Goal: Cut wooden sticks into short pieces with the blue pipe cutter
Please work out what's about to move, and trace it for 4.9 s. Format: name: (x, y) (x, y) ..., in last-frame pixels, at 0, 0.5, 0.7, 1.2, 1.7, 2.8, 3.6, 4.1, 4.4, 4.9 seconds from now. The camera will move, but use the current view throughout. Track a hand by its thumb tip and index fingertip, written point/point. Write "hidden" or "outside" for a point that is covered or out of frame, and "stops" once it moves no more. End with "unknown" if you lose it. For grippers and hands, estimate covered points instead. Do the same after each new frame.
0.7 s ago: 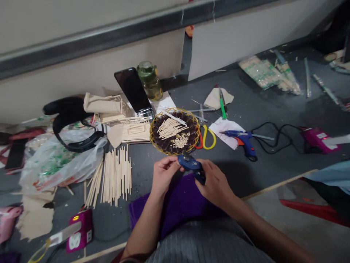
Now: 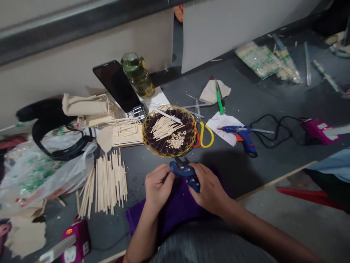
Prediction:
blue pipe cutter: (185, 173) (184, 174) (183, 172) (183, 173) (184, 172) (192, 159) (185, 176) stops
short wooden stick: hidden hidden hidden hidden hidden (160, 157) (149, 142) (147, 144) (149, 144) (151, 144)
left hand: (175, 169)/(179, 173) (173, 169)/(180, 171) (172, 167)/(178, 169) (171, 161)/(176, 163) (171, 161)/(176, 161) (161, 159)/(161, 160) (150, 142)/(148, 143) (148, 145)/(151, 145) (150, 145)/(152, 144) (154, 146)/(153, 144)
right hand: (192, 182)/(186, 168) (190, 180)/(187, 177) (188, 178)/(189, 178) (185, 178)/(187, 174) (185, 178)/(187, 174) (189, 172)/(187, 159) (186, 122)/(183, 122) (177, 119)/(178, 121) (179, 119)/(180, 121) (179, 124)/(180, 125)

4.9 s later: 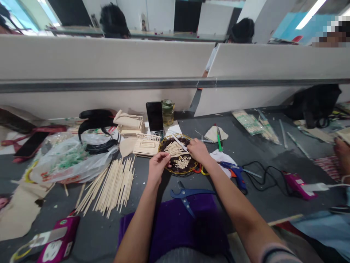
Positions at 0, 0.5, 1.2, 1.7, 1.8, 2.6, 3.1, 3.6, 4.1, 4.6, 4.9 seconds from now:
blue pipe cutter: (185, 197) (185, 197) (185, 197) (185, 197) (185, 197) (185, 197) (185, 197) (185, 197) (187, 197) (194, 187) (190, 181)
short wooden stick: (170, 154) (174, 155) (178, 157) (176, 156) (176, 156) (176, 156) (176, 156) (177, 155) (172, 155) (170, 157) (175, 154)
red and yellow scissors: (201, 169) (202, 165) (202, 158) (202, 158) (202, 158) (201, 161) stops
left hand: (172, 155)/(169, 155) (175, 158)/(172, 157) (180, 159)/(177, 160) (178, 156)/(176, 160) (178, 157)/(176, 159) (179, 158)/(176, 158) (178, 158)/(175, 158) (179, 158)/(176, 158) (174, 157)/(172, 157) (172, 159)/(168, 161) (174, 160)/(175, 154)
right hand: (188, 148)/(188, 150) (184, 157)/(185, 160) (201, 155)/(204, 165) (203, 166)/(201, 166) (203, 166)/(201, 166) (205, 169)/(204, 161) (211, 169)/(212, 173) (241, 172)/(244, 173) (189, 226)/(189, 191) (200, 209)/(191, 184) (195, 200)/(186, 180)

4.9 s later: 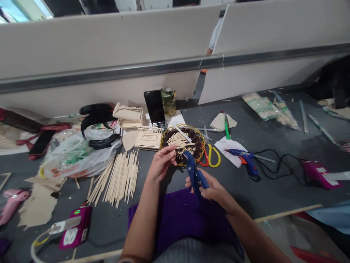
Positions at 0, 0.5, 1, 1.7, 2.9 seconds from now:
blue pipe cutter: (194, 174) (191, 175) (189, 173) (190, 173) (191, 183)
short wooden stick: (177, 147) (178, 152) (180, 158) (182, 164) hidden
left hand: (176, 153)/(177, 146) (174, 153)/(177, 151) (183, 160)/(183, 158) (187, 167)/(187, 166) (187, 178)/(194, 173)
right hand: (200, 193)/(189, 172) (198, 194)/(187, 178) (195, 190)/(184, 178) (196, 193)/(184, 174) (187, 192)/(187, 193)

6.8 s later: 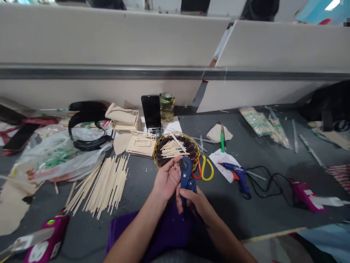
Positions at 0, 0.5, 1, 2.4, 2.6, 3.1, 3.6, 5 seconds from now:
blue pipe cutter: (187, 178) (179, 210) stops
left hand: (175, 159)/(181, 157) (159, 149)/(174, 150) (163, 147)/(178, 150) (143, 160)/(145, 156) (147, 160)/(149, 157) (120, 191)/(119, 194) (128, 184)/(130, 183) (167, 191)/(168, 191)
right hand: (180, 190)/(178, 195) (178, 227)/(181, 197) (201, 188)/(196, 182) (198, 158)/(195, 156) (195, 167)/(193, 166) (188, 179)/(186, 179) (174, 196)/(171, 196) (208, 192)/(205, 193)

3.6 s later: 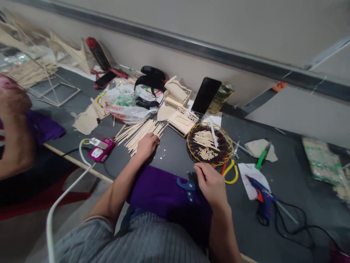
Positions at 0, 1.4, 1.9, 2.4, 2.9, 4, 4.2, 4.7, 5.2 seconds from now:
left hand: (157, 142)/(159, 143) (192, 161)/(190, 162) (174, 142)/(175, 139) (179, 145)/(178, 146) (177, 147)/(178, 141) (177, 152)/(181, 147) (169, 147)/(174, 140) (146, 142)/(143, 145) (153, 138)/(152, 140)
right hand: (197, 167)/(193, 167) (232, 181)/(228, 180) (240, 185)/(237, 183) (239, 185)/(236, 182) (242, 184)/(243, 182) (149, 93)/(144, 89) (179, 129)/(175, 130) (201, 173)/(197, 165) (195, 179)/(190, 173)

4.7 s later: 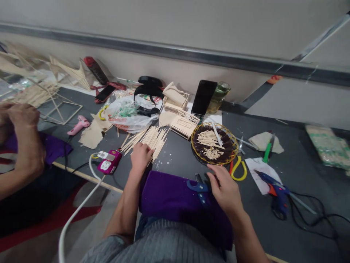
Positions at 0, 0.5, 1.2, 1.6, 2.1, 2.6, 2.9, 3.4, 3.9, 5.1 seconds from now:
left hand: (152, 149)/(150, 152) (158, 143)/(158, 146) (164, 138)/(164, 139) (155, 141)/(154, 143) (160, 150)/(157, 150) (153, 148)/(153, 149) (152, 147)/(153, 148) (160, 150)/(159, 141) (131, 137)/(134, 137) (186, 158)/(182, 156)
right hand: (211, 173)/(206, 166) (205, 180)/(200, 174) (203, 183)/(197, 178) (204, 183)/(199, 179) (201, 183)/(195, 179) (201, 185)/(194, 181) (203, 185)/(196, 181) (201, 186)/(194, 182) (202, 188)/(195, 184) (197, 166)/(195, 157)

